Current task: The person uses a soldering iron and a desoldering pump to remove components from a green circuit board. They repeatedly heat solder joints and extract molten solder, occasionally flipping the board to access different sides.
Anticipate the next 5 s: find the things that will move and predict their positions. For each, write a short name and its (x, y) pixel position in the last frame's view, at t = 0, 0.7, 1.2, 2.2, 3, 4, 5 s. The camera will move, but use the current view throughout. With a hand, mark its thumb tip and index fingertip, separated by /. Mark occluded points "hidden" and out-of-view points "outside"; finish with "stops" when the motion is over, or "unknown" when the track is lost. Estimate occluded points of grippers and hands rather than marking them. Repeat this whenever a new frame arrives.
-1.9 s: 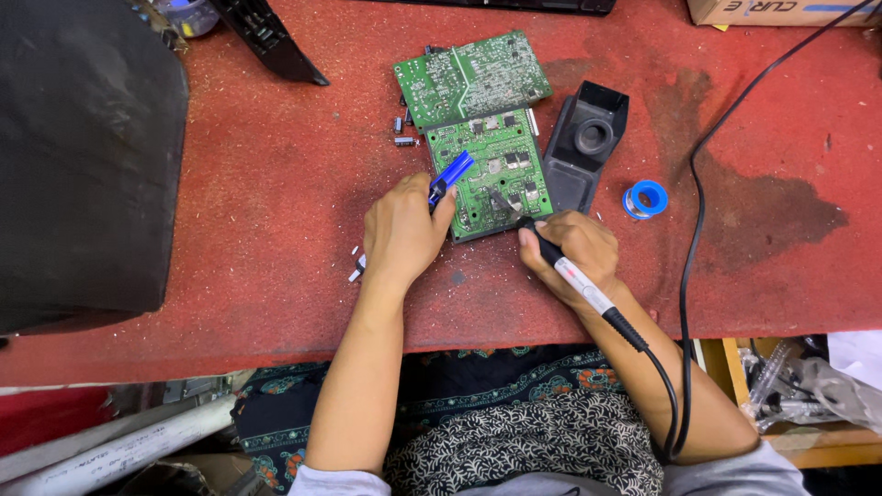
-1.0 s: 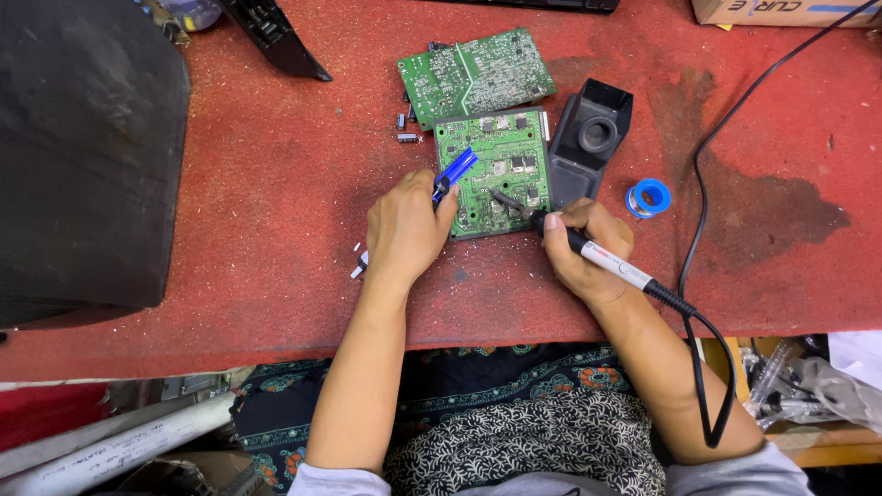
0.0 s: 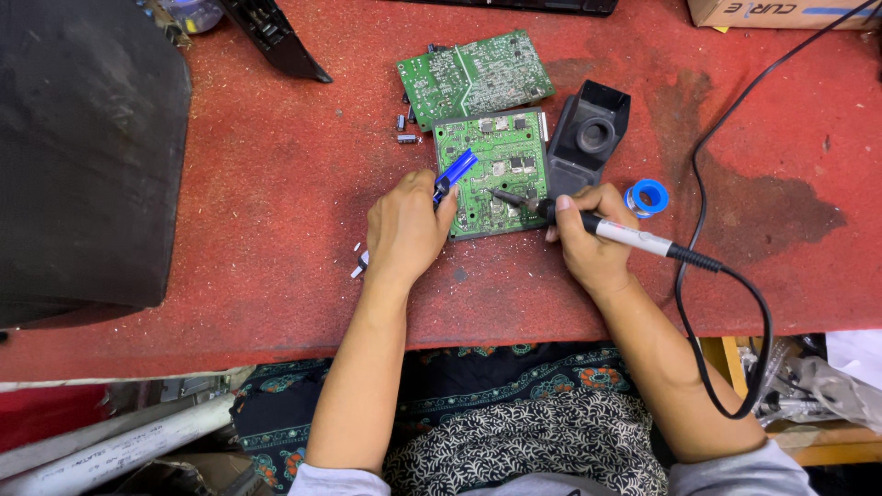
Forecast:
soldering iron with white and black handle: (606, 229) (613, 218) (610, 223) (604, 229) (601, 232) (628, 216) (608, 225)
blue and silver desoldering pump: (433, 196) (433, 196) (433, 195) (380, 129) (419, 139) (374, 163) (415, 164)
left hand: (455, 192)/(432, 197) (453, 193)/(432, 195) (454, 195)/(433, 195) (345, 108)/(385, 84) (428, 130)/(423, 112) (329, 120)/(407, 165) (446, 148)/(434, 153)
right hand: (562, 196)/(566, 212) (567, 191)/(572, 206) (561, 195)/(570, 209) (555, 202)/(569, 216) (553, 201)/(563, 212) (584, 186)/(591, 196) (556, 197)/(569, 200)

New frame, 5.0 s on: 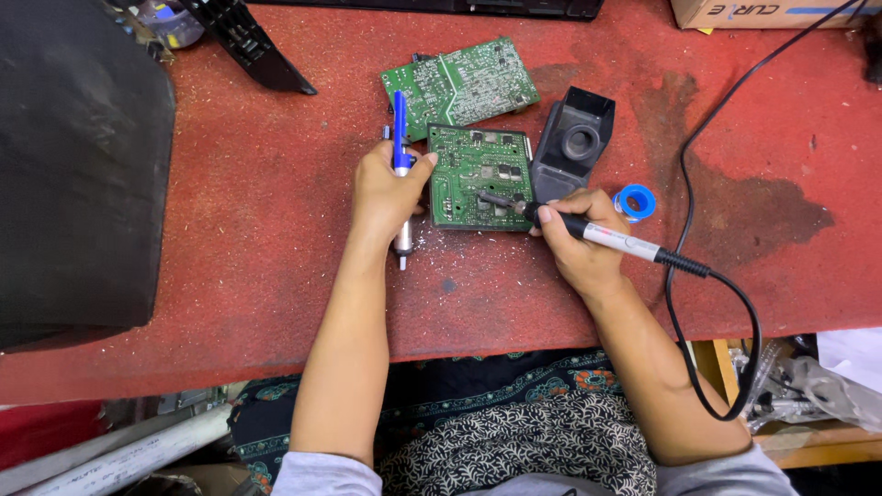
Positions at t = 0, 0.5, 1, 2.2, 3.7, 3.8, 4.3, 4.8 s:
soldering iron with white and black handle: (594, 233) (585, 244) (581, 253) (574, 267) (570, 250) (569, 250) (564, 250) (562, 257)
blue and silver desoldering pump: (401, 175) (408, 180) (408, 182) (413, 186) stops
right hand: (542, 206)/(555, 208) (536, 215)/(550, 214) (533, 221)/(547, 218) (525, 228)/(539, 230) (526, 210)/(541, 224) stops

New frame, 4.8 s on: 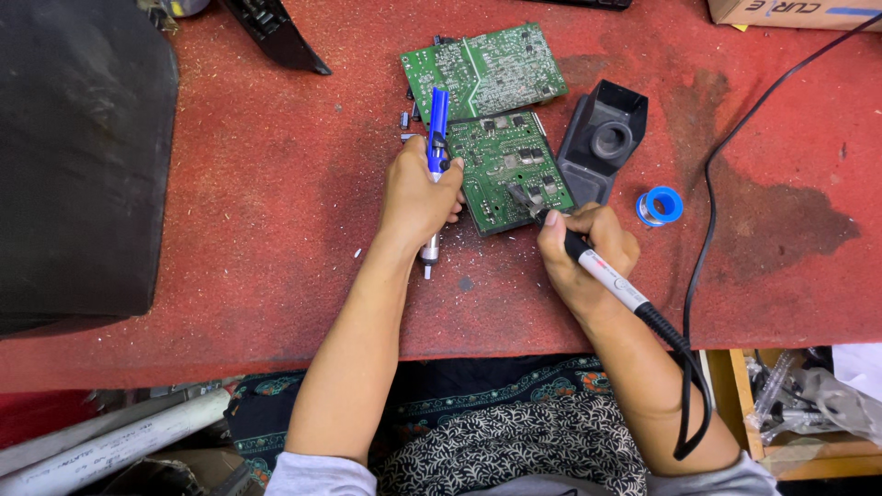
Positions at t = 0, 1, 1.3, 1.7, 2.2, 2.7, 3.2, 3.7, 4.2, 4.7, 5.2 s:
soldering iron with white and black handle: (590, 260) (584, 264) (584, 263) (586, 264) (587, 264) (631, 261) (610, 251) (601, 250) (609, 242) (612, 210) (600, 212)
blue and silver desoldering pump: (434, 179) (428, 179) (387, 151) (425, 101) (444, 109) (473, 117) (461, 116) (452, 121) (457, 124) (452, 121) (410, 120)
left hand: (458, 163)/(450, 168) (456, 156)/(447, 165) (406, 103)/(406, 111) (397, 61)/(434, 66) (407, 75)/(454, 81) (456, 93)/(493, 97) (434, 96)/(473, 91) (435, 103)/(470, 101) (438, 103)/(474, 102) (432, 104)/(468, 101) (372, 102)/(420, 89)
right hand: (556, 210)/(567, 227) (549, 217)/(560, 231) (549, 214)/(560, 229) (547, 220)/(563, 231) (545, 223)/(562, 230) (598, 213)/(605, 220) (568, 208)/(581, 210) (558, 210)/(570, 212) (572, 200)/(578, 214) (569, 178)/(579, 195) (554, 183)/(568, 197)

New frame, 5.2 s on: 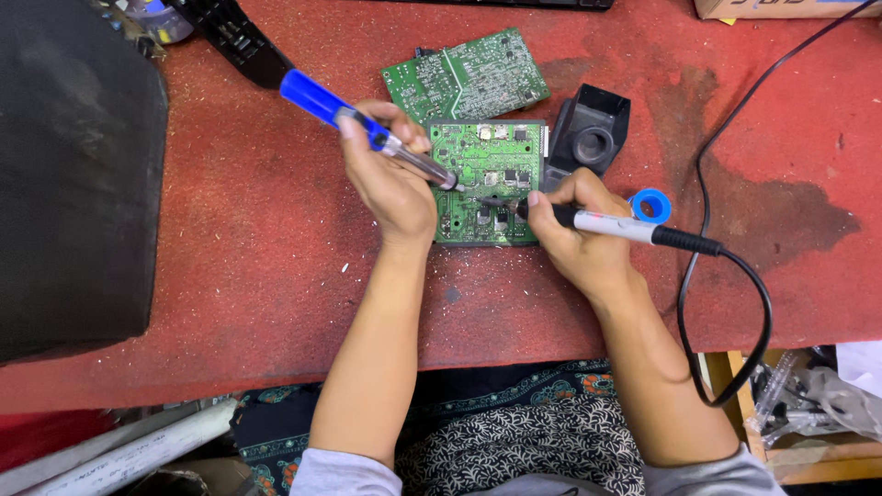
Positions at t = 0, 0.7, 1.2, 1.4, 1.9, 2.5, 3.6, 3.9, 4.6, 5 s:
soldering iron with white and black handle: (583, 220) (607, 228) (549, 235) (576, 217) (592, 212) (600, 211) (575, 232) (560, 238) stops
blue and silver desoldering pump: (383, 141) (389, 169) (397, 172) (402, 176) (444, 161) (431, 177) (405, 196) (372, 201) stops
square green circuit board: (485, 183) (485, 183) (481, 173) (498, 160) (520, 164) (518, 165) (507, 156) (493, 170) (496, 162) (489, 167)
left hand: (343, 126)/(392, 109) (416, 160)/(412, 168) (432, 147)/(432, 165) (438, 167)/(431, 140) (497, 173)/(450, 107) (493, 184)/(455, 124) (450, 192)/(405, 153) (396, 178)/(352, 164) (493, 223)/(469, 186) (508, 217)/(464, 185)
right hand: (536, 193)/(551, 206) (545, 202)/(565, 196) (503, 218)/(529, 174) (526, 194)/(563, 158) (539, 188)/(586, 151) (540, 190)/(592, 148) (527, 207)/(559, 178) (516, 214)/(541, 185) stops

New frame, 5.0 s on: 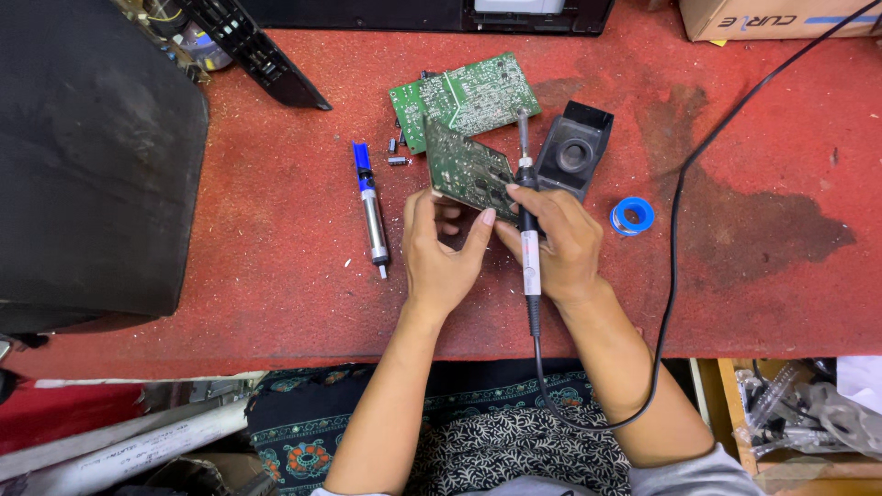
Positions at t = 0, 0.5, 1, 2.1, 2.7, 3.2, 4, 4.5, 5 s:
soldering iron with white and black handle: (529, 238) (532, 239) (532, 239) (582, 240) (565, 199) (550, 202) (533, 193) (528, 207) (530, 201)
square green circuit board: (473, 172) (473, 168) (469, 174) (464, 180) (458, 186) stops
left hand: (489, 217)/(451, 188) (458, 196)/(446, 191) (454, 204)/(442, 207) (460, 209)/(437, 208) (454, 217)/(433, 219) (465, 233)/(440, 214) (472, 226)/(440, 216) stops
right hand: (494, 217)/(509, 190) (495, 213)/(511, 187) (495, 213)/(513, 187) (547, 221)/(544, 191) (532, 173)/(523, 174) (512, 179)/(512, 175) (490, 181)/(497, 173) (484, 189)/(495, 191) (488, 179)/(501, 187)

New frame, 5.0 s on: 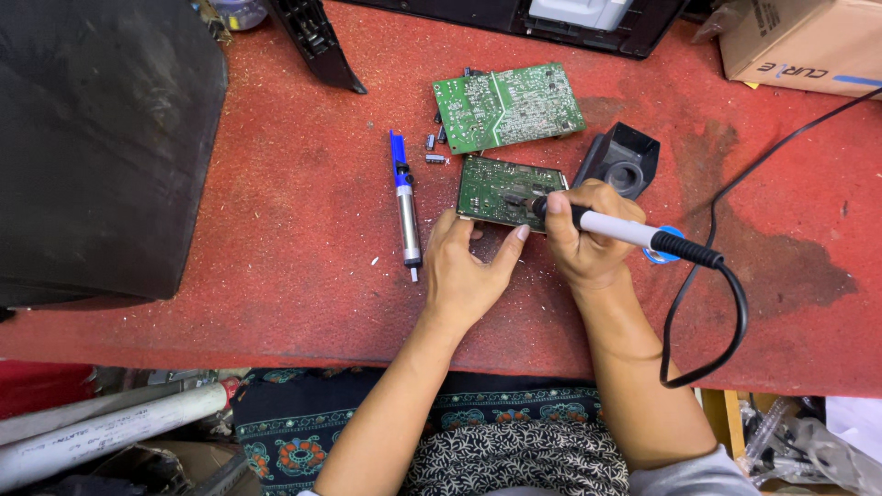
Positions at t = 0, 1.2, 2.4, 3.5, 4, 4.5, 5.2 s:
soldering iron with white and black handle: (591, 220) (599, 207) (585, 203) stops
left hand: (523, 238)/(488, 223) (525, 238)/(493, 231) (489, 216)/(477, 212) (484, 212)/(448, 168) (490, 220)/(451, 170) stops
right hand: (552, 192)/(559, 201) (572, 177)/(561, 191) (563, 170)/(562, 185) (556, 177)/(562, 192) (560, 166)/(561, 191) stops

